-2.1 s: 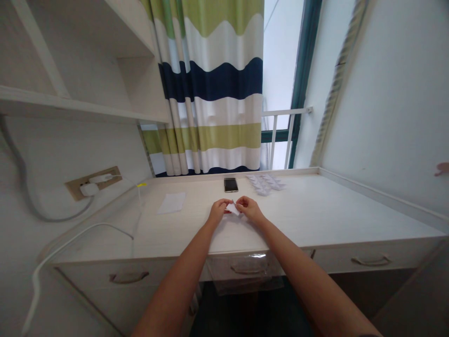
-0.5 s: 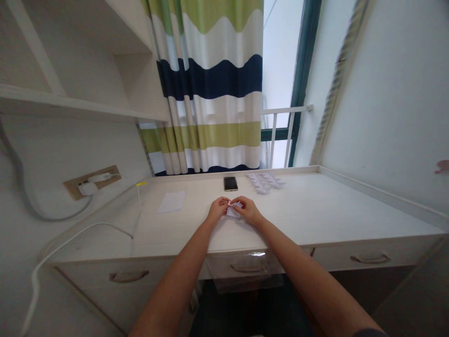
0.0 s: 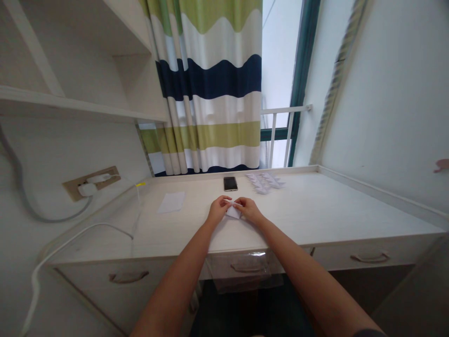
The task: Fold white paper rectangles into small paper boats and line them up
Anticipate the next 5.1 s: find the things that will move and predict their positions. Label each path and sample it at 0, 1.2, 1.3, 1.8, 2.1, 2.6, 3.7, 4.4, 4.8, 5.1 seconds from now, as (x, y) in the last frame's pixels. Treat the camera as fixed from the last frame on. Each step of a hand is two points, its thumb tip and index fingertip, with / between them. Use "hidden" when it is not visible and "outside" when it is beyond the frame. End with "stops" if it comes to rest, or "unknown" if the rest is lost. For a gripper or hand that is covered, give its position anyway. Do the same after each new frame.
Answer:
white folded paper boat: (232, 210) (233, 199) stops
right hand: (233, 205)/(234, 206) (238, 200)/(237, 196) (238, 200)/(238, 196) (239, 201)/(237, 198) (239, 200)/(236, 198) (239, 201)/(234, 200) (238, 199)/(238, 196) (234, 206)/(236, 200) (236, 202)/(238, 199) (238, 200)/(239, 197)

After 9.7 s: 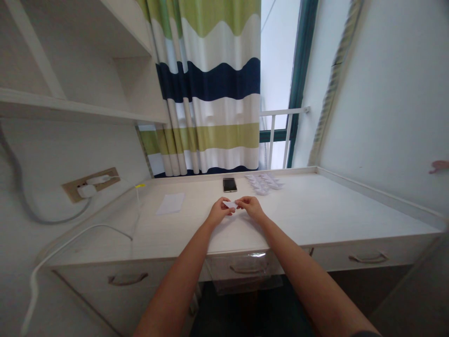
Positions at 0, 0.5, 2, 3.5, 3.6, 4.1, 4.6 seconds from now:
left hand: (237, 210)/(230, 203) (235, 208)/(230, 204) (230, 206)/(230, 203) (235, 209)/(233, 199) (236, 209)/(233, 204) (237, 213)/(234, 212) (235, 208)/(233, 208)

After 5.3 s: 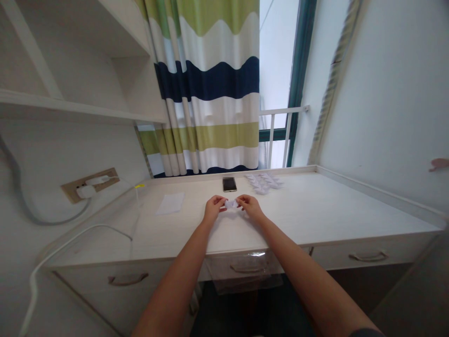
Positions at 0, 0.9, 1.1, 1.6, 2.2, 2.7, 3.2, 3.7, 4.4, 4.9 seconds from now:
left hand: (227, 199)/(224, 201) (231, 202)/(226, 202) (232, 204)/(228, 203) (232, 203)/(226, 199) (232, 203)/(229, 201) (230, 202)/(228, 199) (233, 203)/(231, 205) (234, 203)/(234, 204) (231, 201)/(233, 203) (235, 205)/(231, 205)

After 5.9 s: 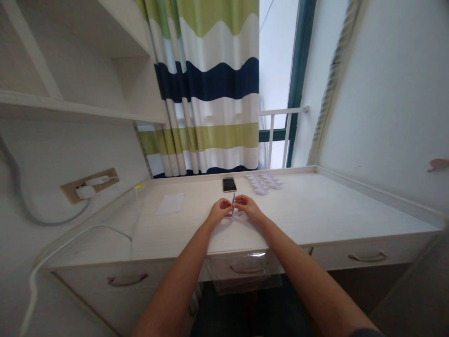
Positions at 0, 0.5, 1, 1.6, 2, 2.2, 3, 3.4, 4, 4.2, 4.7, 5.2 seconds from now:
right hand: (233, 205)/(234, 201) (233, 204)/(231, 203) (233, 205)/(230, 203) (232, 205)/(230, 203) (233, 205)/(231, 203) (233, 205)/(231, 203) (234, 204)/(231, 202) (233, 204)/(231, 203) (234, 204)/(232, 203) (234, 204)/(232, 202) (236, 203)/(235, 199) (239, 196)/(239, 196)

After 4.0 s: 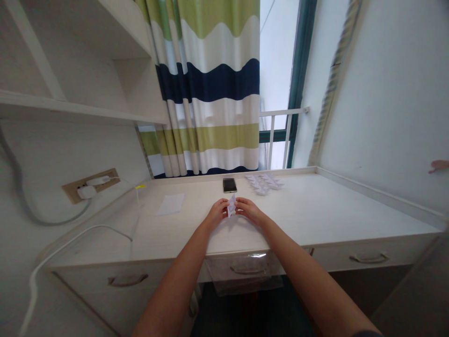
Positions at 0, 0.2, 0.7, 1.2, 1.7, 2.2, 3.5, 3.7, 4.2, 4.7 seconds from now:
white folded paper boat: (232, 207) (232, 206) (232, 202) (233, 202) (234, 199) (239, 196) (283, 187) stops
left hand: (230, 204)/(228, 203) (230, 203)/(229, 204) (230, 203)/(227, 202) (230, 202)/(228, 202) (226, 199)/(224, 201) (229, 195)/(228, 196) (274, 186)/(272, 188) (273, 183)/(270, 187) (273, 191)/(271, 190) (272, 190)/(271, 189)
right hand: (234, 204)/(232, 204) (235, 205)/(233, 203) (236, 204)/(235, 200) (239, 197)/(240, 197) (243, 194)/(243, 198) (248, 193)/(248, 196) (289, 187)/(291, 187) stops

